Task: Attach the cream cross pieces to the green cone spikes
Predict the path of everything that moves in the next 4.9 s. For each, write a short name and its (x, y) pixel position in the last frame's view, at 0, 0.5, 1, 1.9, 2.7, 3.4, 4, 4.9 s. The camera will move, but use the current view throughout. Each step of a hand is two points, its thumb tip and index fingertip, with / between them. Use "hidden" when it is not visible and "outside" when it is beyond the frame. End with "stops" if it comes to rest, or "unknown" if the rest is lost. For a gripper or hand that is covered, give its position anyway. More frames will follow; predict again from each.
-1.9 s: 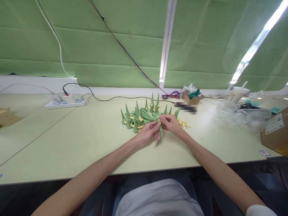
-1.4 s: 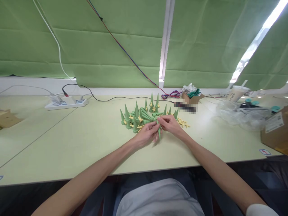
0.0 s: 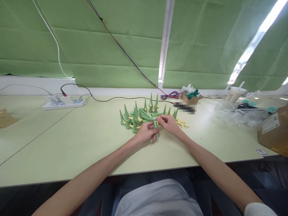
left hand: (164, 128)/(159, 130) (159, 126)/(157, 124) (156, 126)/(155, 128) (154, 125)/(153, 128) (155, 126)/(152, 123) (155, 127)/(152, 123) (155, 127)/(153, 123) (153, 126)/(153, 126)
right hand: (156, 118)/(162, 125) (159, 115)/(164, 125) (158, 119)/(163, 129) (177, 124)/(176, 125) (174, 127)/(172, 127) (165, 120)/(162, 121) (159, 118)/(157, 120) (157, 115)/(158, 115)

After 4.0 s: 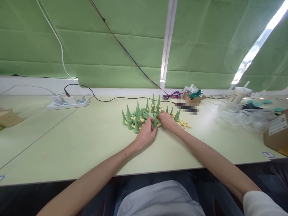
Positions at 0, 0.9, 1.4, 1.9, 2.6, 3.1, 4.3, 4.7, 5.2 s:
cream cross piece: hidden hidden (162, 120) (162, 119) (160, 121) (158, 123) (158, 125) stops
left hand: (157, 127)/(155, 123) (155, 126)/(155, 126) (153, 125)/(153, 127) (153, 123)/(152, 126) (154, 123)/(152, 127) stops
right hand: (161, 118)/(159, 120) (159, 115)/(160, 116) (163, 119)/(162, 122) (164, 119)/(163, 122) (159, 121)/(160, 124) (159, 121)/(159, 124) (158, 126)/(158, 126) (158, 123)/(162, 131) (158, 126)/(159, 127)

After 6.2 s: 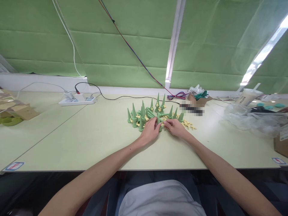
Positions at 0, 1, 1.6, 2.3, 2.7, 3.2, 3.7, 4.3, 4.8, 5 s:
right hand: (163, 121)/(168, 129) (162, 122)/(165, 125) (164, 119)/(168, 128) (162, 123)/(163, 125) (163, 122)/(167, 129) (162, 123)/(163, 126) (162, 125)/(164, 127) (163, 125)/(167, 130) (162, 127)/(162, 127) (162, 128)/(163, 127)

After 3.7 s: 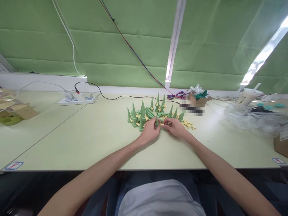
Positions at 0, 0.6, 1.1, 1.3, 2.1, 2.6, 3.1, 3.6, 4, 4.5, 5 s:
left hand: (160, 126)/(161, 125) (162, 127)/(161, 125) (160, 127)/(162, 125) (159, 127)/(162, 125) (161, 128)/(161, 127) (160, 129)/(162, 126) (160, 129)/(162, 126) (160, 128)/(162, 125) (158, 128)/(162, 125) (158, 127)/(163, 124) (161, 119)/(161, 126)
right hand: (162, 125)/(164, 127) (162, 125)/(167, 130) (162, 127)/(162, 126) (162, 128)/(163, 127) (163, 127)/(167, 131) (163, 126)/(167, 132) (163, 126)/(166, 132) (163, 126)/(168, 132) (161, 128)/(170, 132) (161, 129)/(170, 132) (160, 129)/(163, 132)

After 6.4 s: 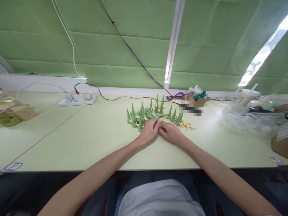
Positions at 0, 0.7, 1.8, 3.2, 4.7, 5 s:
green cone spike: (159, 125) (161, 122) (154, 108) (155, 107) (157, 110) (157, 110)
left hand: (161, 120)/(157, 128) (163, 122)/(164, 128) (169, 138)/(164, 143) (168, 139)/(165, 144) (162, 131)/(167, 126) (163, 132)/(168, 129)
right hand: (160, 128)/(163, 132) (161, 126)/(163, 128) (153, 106)/(154, 109) (156, 103)/(154, 104) (164, 115)/(161, 114) (164, 117)/(160, 114)

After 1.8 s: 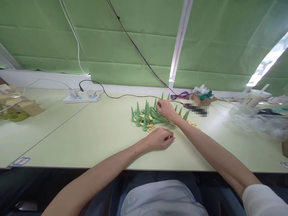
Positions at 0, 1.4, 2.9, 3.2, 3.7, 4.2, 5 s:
left hand: (173, 138)/(168, 143) (173, 139)/(169, 144) (167, 130)/(171, 126) (167, 132)/(172, 129) (167, 131)/(170, 130) (167, 131)/(169, 130) (165, 120)/(166, 116)
right hand: (157, 105)/(158, 107) (160, 102)/(158, 103) (168, 114)/(165, 113) (168, 116)/(164, 113) (168, 115)/(164, 114) (165, 114)/(163, 111) (166, 126)/(165, 124)

